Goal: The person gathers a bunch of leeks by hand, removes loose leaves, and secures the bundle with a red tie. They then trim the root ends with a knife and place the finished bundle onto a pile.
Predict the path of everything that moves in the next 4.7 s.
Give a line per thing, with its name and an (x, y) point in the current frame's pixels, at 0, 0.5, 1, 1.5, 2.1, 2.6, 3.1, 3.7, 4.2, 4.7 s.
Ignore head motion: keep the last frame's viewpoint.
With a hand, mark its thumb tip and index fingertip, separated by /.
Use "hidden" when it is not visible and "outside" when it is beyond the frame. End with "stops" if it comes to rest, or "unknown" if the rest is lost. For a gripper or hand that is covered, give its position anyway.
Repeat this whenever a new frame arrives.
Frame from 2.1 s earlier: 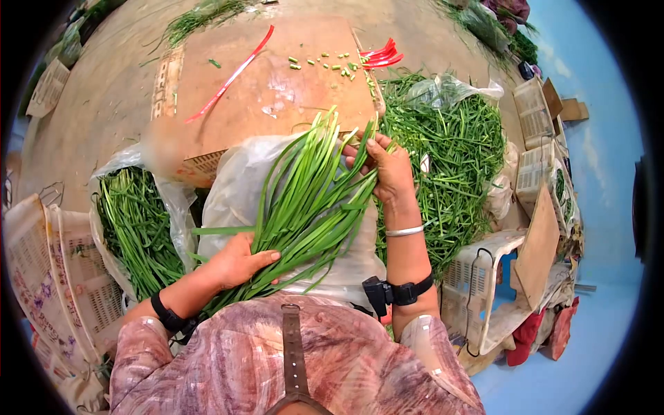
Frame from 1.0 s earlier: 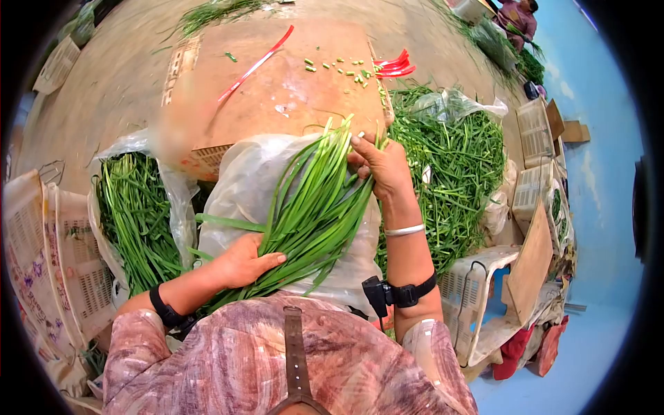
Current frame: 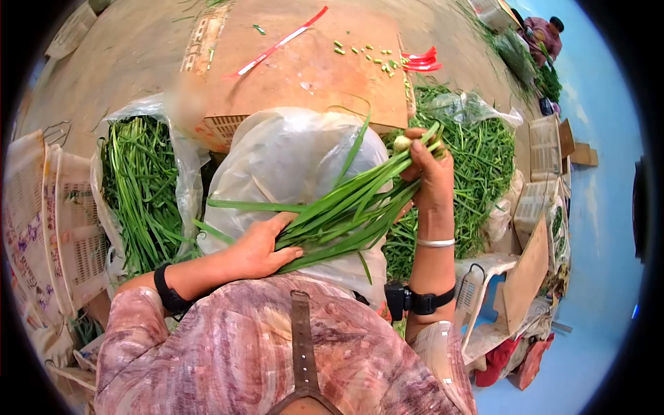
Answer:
bunch of green leeks: (342, 207) (372, 236) (516, 228) (547, 246) (523, 242) (509, 248) (467, 224) (444, 135) outside (334, 18)
left hand: (299, 247)/(300, 221) (322, 249)/(334, 219) (402, 211)/(398, 212) (402, 187)/(405, 171) (419, 196)/(430, 167) (415, 198)/(424, 178) (456, 174)/(475, 232) (440, 165)/(461, 156) (403, 46)/(425, 16) (348, 65)/(363, 42)
right hand: (410, 138)/(405, 131) (479, 195)/(472, 190) (618, 231)/(615, 229) unknown

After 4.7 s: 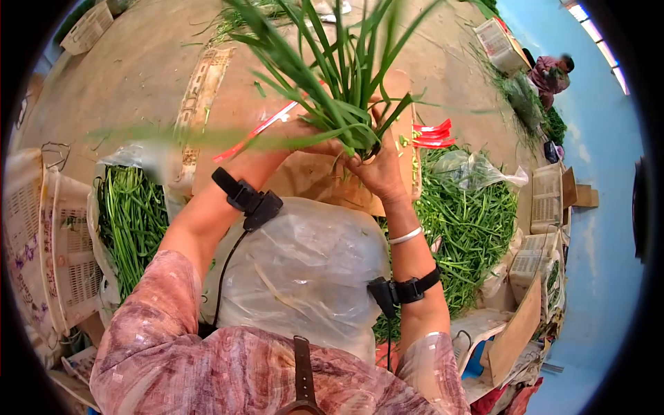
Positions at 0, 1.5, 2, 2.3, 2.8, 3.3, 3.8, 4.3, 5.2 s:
bunch of green leeks: (342, 93) (365, 132) (351, 146) (355, 150) (358, 148) (358, 145) (355, 140) (357, 141) (436, 306)
left hand: (353, 157)/(372, 125) (357, 177)/(370, 184) (353, 206)/(365, 201) (352, 198)/(372, 200) (351, 178)/(377, 200) (353, 179)/(375, 200) (355, 190)/(361, 201) (365, 193)/(369, 205) (378, 338)/(371, 339)
right hand: (339, 152)/(371, 108) (341, 147)/(332, 150) (381, 175)/(384, 175) (365, 189)/(368, 196) (365, 191)/(372, 201) (361, 182)/(374, 188) (374, 190)/(380, 194) (352, 211)/(355, 209) (355, 372)/(373, 338)

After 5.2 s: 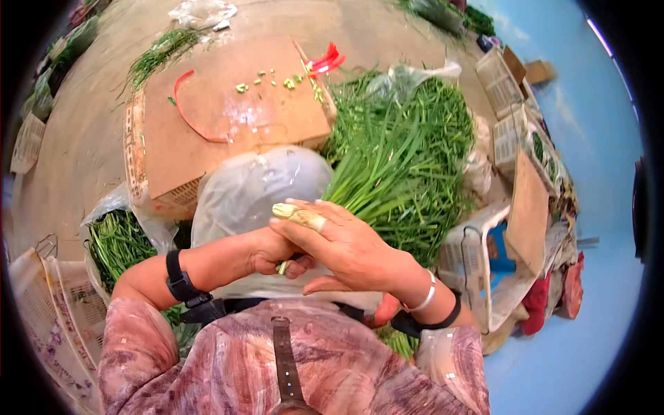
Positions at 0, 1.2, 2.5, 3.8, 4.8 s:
bunch of green leeks: (368, 176) (286, 243) (199, 91) (202, 101) (195, 107)
left hand: (325, 233)/(323, 238) (263, 265)/(264, 282) (190, 143)/(188, 138) (134, 133)/(122, 121) (93, 252)/(90, 252)
right hand: (309, 272)/(286, 211) (291, 257)/(269, 216) (198, 92)/(197, 89) (198, 119)/(187, 95) (201, 119)/(189, 95)

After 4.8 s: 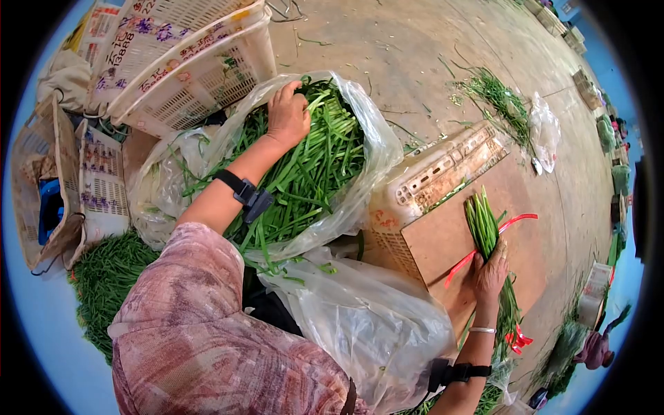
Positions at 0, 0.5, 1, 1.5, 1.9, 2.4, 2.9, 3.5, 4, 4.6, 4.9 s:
thick bunch of green leeks: hidden (298, 143) (285, 160) (285, 155) (300, 154) (277, 163) (285, 167) (302, 196) (304, 193) (285, 210) (288, 201)
left hand: (305, 108)/(304, 103) (339, 122)/(322, 109) (351, 151)/(351, 120) (347, 142)/(339, 111) (340, 134)/(336, 104) (347, 143)/(340, 106) (352, 185)/(349, 130) (357, 154)/(379, 134) (358, 152)/(369, 134) (335, 114)/(334, 104) (340, 160)/(335, 107)
right hand: (479, 254)/(503, 236) (478, 253)/(503, 236) (479, 253)/(504, 235) (479, 252)/(505, 234) (477, 253)/(507, 232) (374, 169)/(387, 158) (354, 146)/(366, 148) (354, 158)/(355, 152) (353, 153)/(367, 148) (335, 168)/(346, 166) (339, 163)/(352, 160)

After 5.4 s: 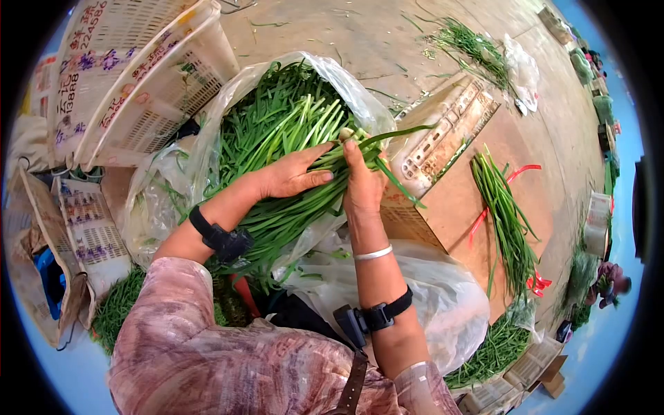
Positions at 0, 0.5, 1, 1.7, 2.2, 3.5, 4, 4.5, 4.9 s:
thick bunch of green leeks: (290, 207) (296, 201) (309, 232) (340, 267) (351, 254) hidden outside (458, 391) (449, 371)
left hand: (330, 169)/(335, 138) (316, 124)/(316, 110) (347, 160)/(353, 120) (325, 143)/(331, 110) (304, 199)/(324, 191) unknown
right hand: (348, 140)/(359, 132) (327, 157)/(349, 142) (317, 186)/(336, 158) (351, 224)/(382, 188) (482, 279)/(483, 254) unknown

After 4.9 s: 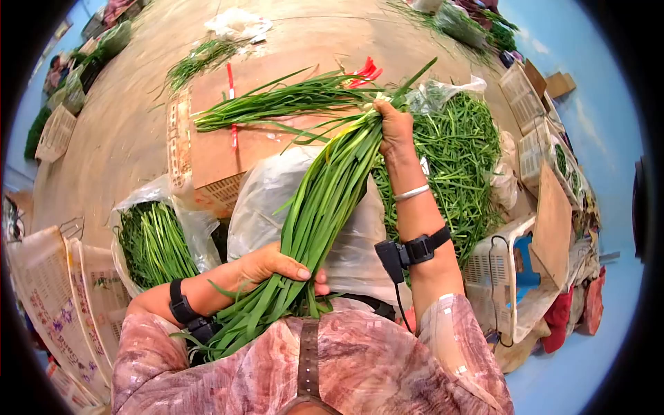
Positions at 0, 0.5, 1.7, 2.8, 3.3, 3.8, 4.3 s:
thick bunch of green leeks: (316, 213) (347, 187) (339, 191) (330, 196) stops
left hand: (307, 274)/(328, 251) (300, 236)/(320, 230) (284, 235)/(299, 240) (273, 242)/(285, 253) (268, 239)/(276, 250) (264, 234)/(281, 250) (266, 237)/(286, 251)
right hand: (374, 97)/(370, 99) (461, 140)/(445, 131) (473, 194)/(481, 201) (411, 203)/(406, 200) (467, 179)/(458, 183) (414, 182)/(406, 178) (475, 177)/(488, 169)

